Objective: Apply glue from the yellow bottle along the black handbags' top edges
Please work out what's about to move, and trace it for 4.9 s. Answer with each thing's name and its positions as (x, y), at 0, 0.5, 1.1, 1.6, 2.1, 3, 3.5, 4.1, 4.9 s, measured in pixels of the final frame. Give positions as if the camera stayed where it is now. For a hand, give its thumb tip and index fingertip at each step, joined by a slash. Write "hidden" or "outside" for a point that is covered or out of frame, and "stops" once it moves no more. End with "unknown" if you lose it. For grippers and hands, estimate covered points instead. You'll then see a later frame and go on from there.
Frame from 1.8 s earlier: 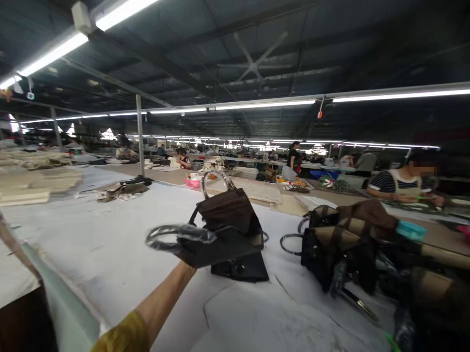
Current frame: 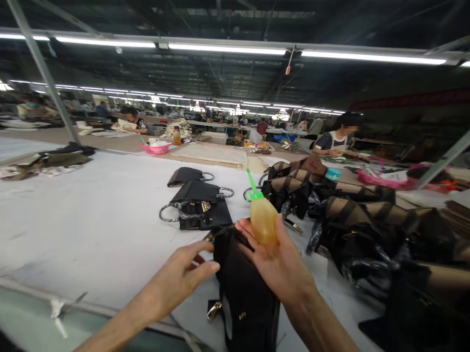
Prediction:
black handbag: (246, 291) (241, 292) (216, 266) (216, 277) (228, 258) (235, 259) (216, 285) (203, 307) (206, 304)
yellow glue bottle with green nozzle: (264, 221) (268, 219) (267, 208) (270, 210) (265, 211) (284, 222) (347, 258) (338, 287) (307, 262)
left hand: (214, 264)/(216, 256) (232, 249)/(226, 263) (183, 247)/(177, 267) (224, 265)/(238, 279) (232, 245)/(210, 230) (221, 231)/(225, 221) (223, 231)/(225, 235) (228, 248)/(233, 250) unknown
right hand: (276, 213)/(256, 215) (280, 209)/(258, 211) (279, 199)/(259, 202) (284, 201)/(262, 203) (277, 202)/(259, 204) (298, 210)/(274, 209) (355, 264)/(343, 239) (338, 292)/(333, 265) (318, 272)/(308, 249)

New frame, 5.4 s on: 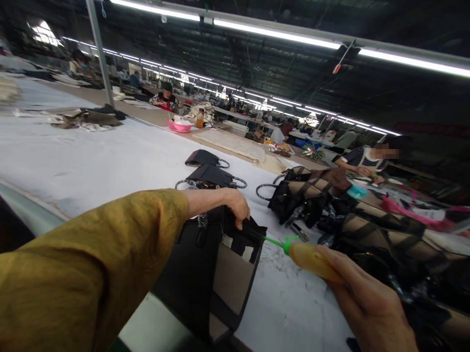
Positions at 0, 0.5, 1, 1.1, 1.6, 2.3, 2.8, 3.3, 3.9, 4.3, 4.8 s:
black handbag: (211, 272) (211, 274) (207, 274) (206, 273) (206, 272) (210, 268) (218, 245) (214, 258) (209, 285) (205, 298) (205, 304)
yellow glue bottle with green nozzle: (314, 261) (313, 274) (314, 270) (313, 271) (310, 288) (306, 323) (309, 296) (287, 286) (286, 293) (284, 295) (281, 308)
left hand: (238, 230)/(242, 231) (238, 230)/(242, 233) (239, 230)/(243, 233) (239, 231)/(243, 233) (239, 232)/(245, 235) (239, 230)/(240, 232) (235, 216)/(236, 217) (234, 236)/(233, 231) (216, 261)/(227, 252) (204, 274)/(226, 261) (192, 282)/(225, 269)
right hand: (330, 272)/(314, 250) (328, 285)/(310, 261) (320, 276)/(313, 255) (319, 276)/(313, 257) (322, 297)/(311, 274) (317, 337)/(303, 305) (314, 304)/(307, 280) (293, 293)/(286, 273) (293, 301)/(283, 281) (289, 303)/(280, 283) (286, 314)/(277, 294)

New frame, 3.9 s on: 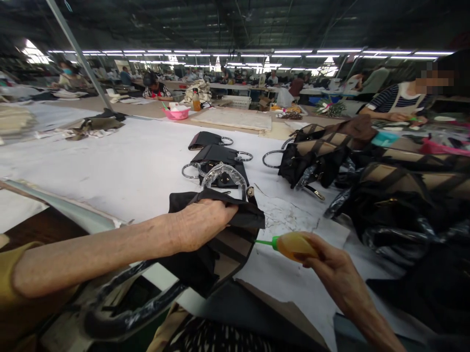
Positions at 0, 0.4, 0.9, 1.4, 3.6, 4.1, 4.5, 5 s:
black handbag: (217, 246) (215, 256) (215, 261) (212, 270) hidden (211, 274) (211, 272) (211, 270)
yellow glue bottle with green nozzle: (296, 246) (294, 249) (291, 259) (294, 265) (291, 297) (290, 320) (296, 322) (295, 340)
left hand: (220, 227)/(230, 218) (211, 238)/(232, 226) (201, 245)/(231, 232) (201, 253)/(228, 244) unknown
right hand: (303, 253)/(293, 237) (299, 254)/(290, 239) (296, 263)/(286, 249) (292, 265)/(290, 255) (289, 304)/(280, 283) (288, 331)/(278, 303) (293, 332)/(282, 306) (292, 336)/(278, 327)

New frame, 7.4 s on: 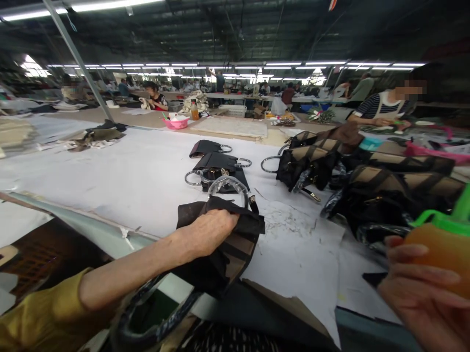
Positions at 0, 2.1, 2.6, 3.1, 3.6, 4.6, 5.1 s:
black handbag: (220, 249) (248, 212) (251, 214) (252, 222) (253, 222) (256, 223) (258, 226)
yellow glue bottle with green nozzle: hidden (299, 169) (310, 169) (302, 181) (291, 186) (300, 184) (305, 186)
left hand: (222, 233)/(235, 221) (189, 238)/(195, 237) (269, 218)/(260, 221) (242, 195)/(238, 190) unknown

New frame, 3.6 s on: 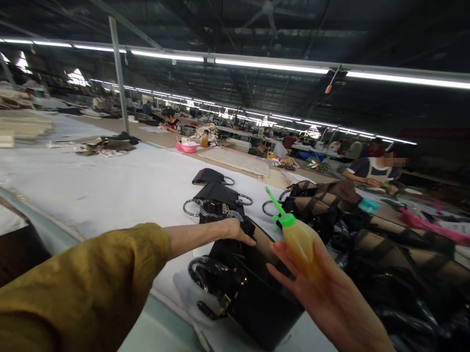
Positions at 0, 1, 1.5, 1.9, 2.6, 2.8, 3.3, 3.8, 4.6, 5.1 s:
black handbag: (255, 280) (256, 280) (257, 284) (258, 278) (221, 291) (218, 303) (209, 316) (207, 319) (208, 313) (208, 316)
yellow glue bottle with green nozzle: (303, 248) (312, 248) (318, 252) (328, 254) (397, 324) (398, 329) (368, 302) (345, 295) (344, 309) (345, 314)
right hand: (318, 238)/(297, 230) (328, 239)/(311, 233) (334, 243)/(317, 236) (344, 248)/(324, 241) (398, 339)/(379, 293) (397, 341)/(378, 298) (367, 311)/(354, 285) (352, 302)/(336, 274) (358, 317)/(335, 288) (356, 325)/(336, 296)

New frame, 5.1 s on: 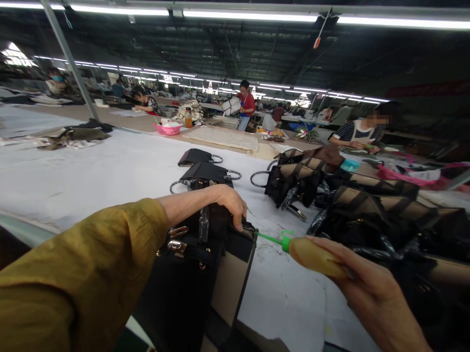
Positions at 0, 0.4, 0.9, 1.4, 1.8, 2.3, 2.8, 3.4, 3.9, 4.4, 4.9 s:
black handbag: (197, 279) (197, 280) (201, 277) (201, 275) (205, 264) (214, 226) (211, 229) (205, 242) (204, 251) (198, 259) (196, 264)
yellow glue bottle with green nozzle: (317, 257) (315, 260) (308, 276) (298, 302) (292, 315) (292, 271) (277, 251) (271, 250) (273, 260) (273, 263) (272, 269)
left hand: (241, 232)/(237, 231) (241, 231)/(241, 229) (241, 229)/(241, 226) (241, 226)/(245, 219) (241, 222)/(242, 219) (240, 204)/(240, 198) (236, 215)/(239, 208) (232, 230)/(233, 221) (222, 239)/(230, 233) (217, 254)/(224, 250) (214, 255)/(222, 254)
right hand: (326, 264)/(310, 244) (320, 266)/(308, 248) (314, 280)/(300, 263) (310, 305)/(290, 287) (302, 318)/(286, 298) (293, 278)/(287, 258) (277, 255)/(276, 240) (273, 256)/(269, 243) (275, 265)/(267, 252) (274, 268)/(267, 254) (273, 274)/(265, 260)

